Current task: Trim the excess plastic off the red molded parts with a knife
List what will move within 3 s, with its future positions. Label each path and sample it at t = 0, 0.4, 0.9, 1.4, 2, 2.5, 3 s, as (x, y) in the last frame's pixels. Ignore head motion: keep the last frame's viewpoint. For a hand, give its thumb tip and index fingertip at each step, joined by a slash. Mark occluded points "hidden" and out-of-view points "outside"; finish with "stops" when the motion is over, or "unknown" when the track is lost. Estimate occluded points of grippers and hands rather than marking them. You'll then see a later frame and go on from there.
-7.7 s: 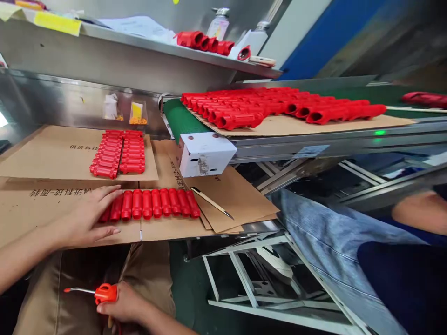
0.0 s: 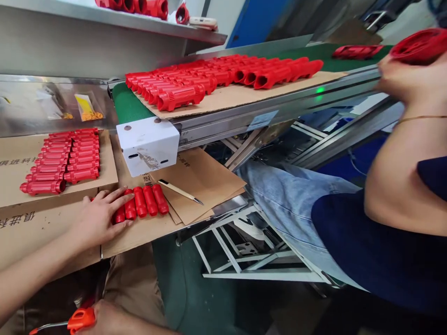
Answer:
bunch of four red molded parts: (122, 208) (120, 211) (5, 251) (6, 248) (2, 248) (12, 244) outside
left hand: (130, 219)/(133, 196) (127, 222)/(134, 201) outside/(24, 232) outside outside (37, 239)/(5, 226) outside
right hand: outside outside (80, 334)/(83, 334) outside/(79, 334) (75, 334)/(81, 334) outside outside

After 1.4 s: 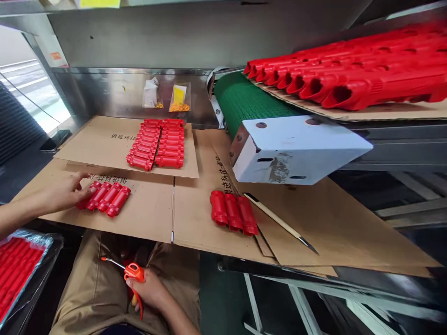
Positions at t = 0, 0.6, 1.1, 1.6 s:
bunch of four red molded parts: (104, 197) (106, 197) (109, 197) (77, 215)
left hand: (98, 189)/(91, 180) (109, 190)/(103, 181) (126, 202)/(107, 182) (88, 219)/(90, 190)

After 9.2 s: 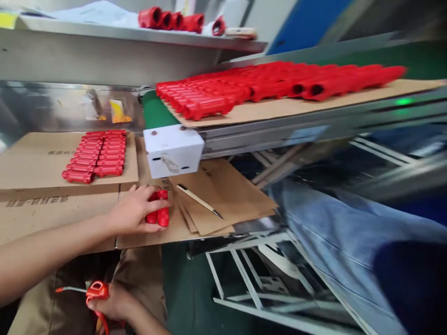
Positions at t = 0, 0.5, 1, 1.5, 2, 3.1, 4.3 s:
orange air blow gun: (97, 291) (90, 290) (92, 294) outside outside outside outside
bunch of three red molded parts: (156, 208) (31, 220) (31, 223) outside outside hidden outside
left hand: (155, 228)/(164, 206) (36, 239)/(50, 204) (58, 209)/(43, 212) outside outside unknown
right hand: (89, 309)/(99, 309) (80, 306)/(90, 304) (77, 307)/(83, 317) outside outside outside outside

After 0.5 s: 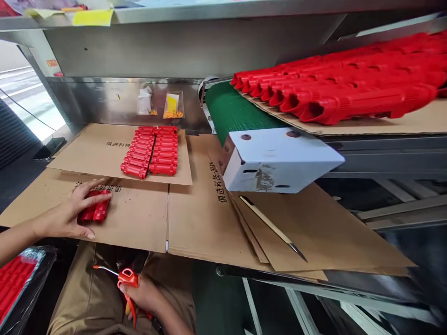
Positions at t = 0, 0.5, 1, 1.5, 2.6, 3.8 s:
orange air blow gun: (128, 278) (130, 284) outside outside (85, 332) (98, 327)
bunch of three red molded parts: (94, 206) (91, 206) (16, 323) (5, 298) hidden outside
left hand: (96, 224)/(108, 193) (111, 198)/(99, 198) outside/(51, 273) outside/(24, 266) unknown
right hand: (119, 290)/(128, 293) (117, 291)/(122, 302) outside outside outside outside

